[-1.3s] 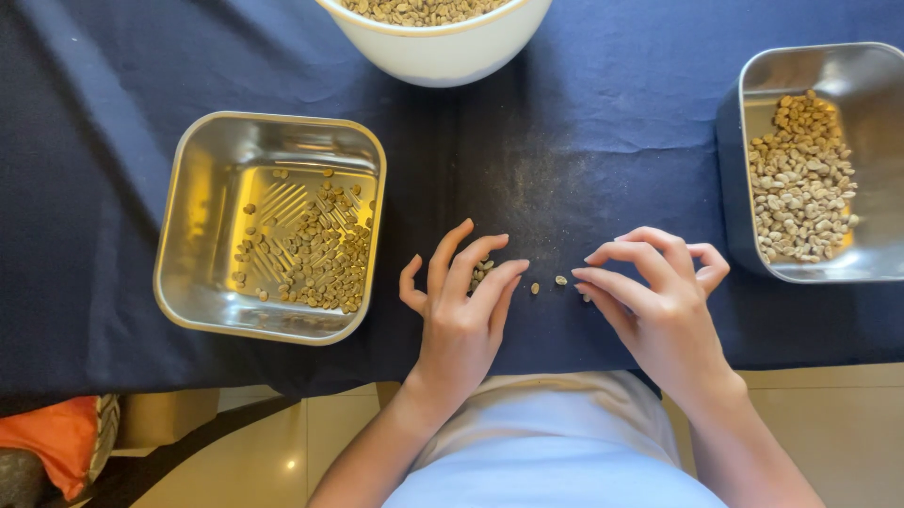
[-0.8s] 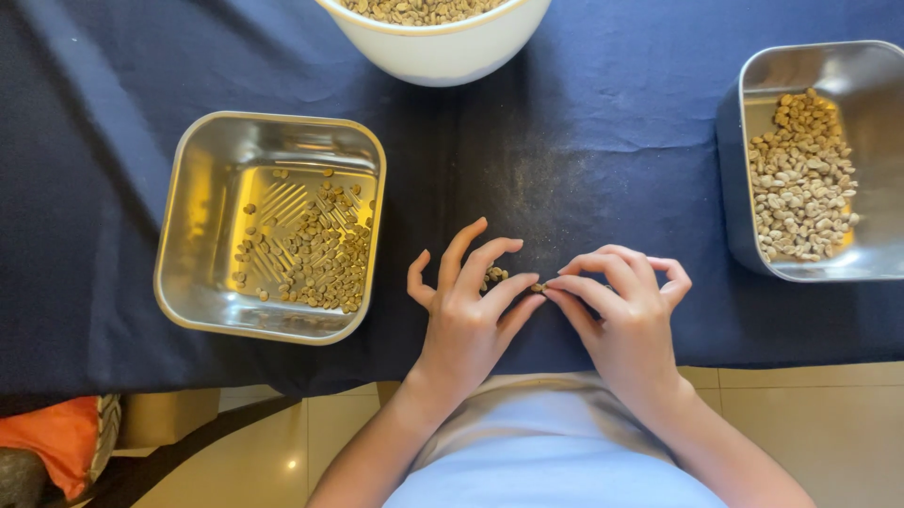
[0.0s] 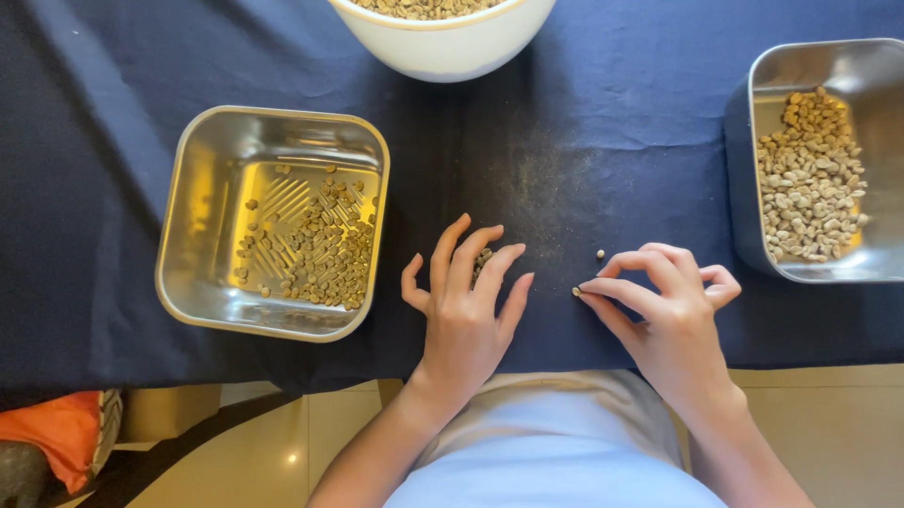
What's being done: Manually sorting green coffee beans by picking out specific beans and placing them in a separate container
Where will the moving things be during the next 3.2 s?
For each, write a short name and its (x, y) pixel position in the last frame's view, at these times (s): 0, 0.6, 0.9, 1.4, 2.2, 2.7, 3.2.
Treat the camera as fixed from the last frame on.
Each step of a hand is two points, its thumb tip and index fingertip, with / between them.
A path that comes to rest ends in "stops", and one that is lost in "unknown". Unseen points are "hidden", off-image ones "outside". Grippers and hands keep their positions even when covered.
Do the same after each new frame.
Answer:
left hand: (524, 268)/(520, 252) (558, 290)/(565, 281) (553, 291)/(557, 278) (553, 297)/(557, 301) (542, 287)/(543, 266) (541, 285)/(542, 264) (543, 286)/(543, 282)
right hand: (584, 287)/(585, 290) (625, 283)/(617, 286) (619, 290)/(613, 293) (603, 299)/(606, 291) (586, 290)/(569, 295) (566, 289)/(563, 285) unknown

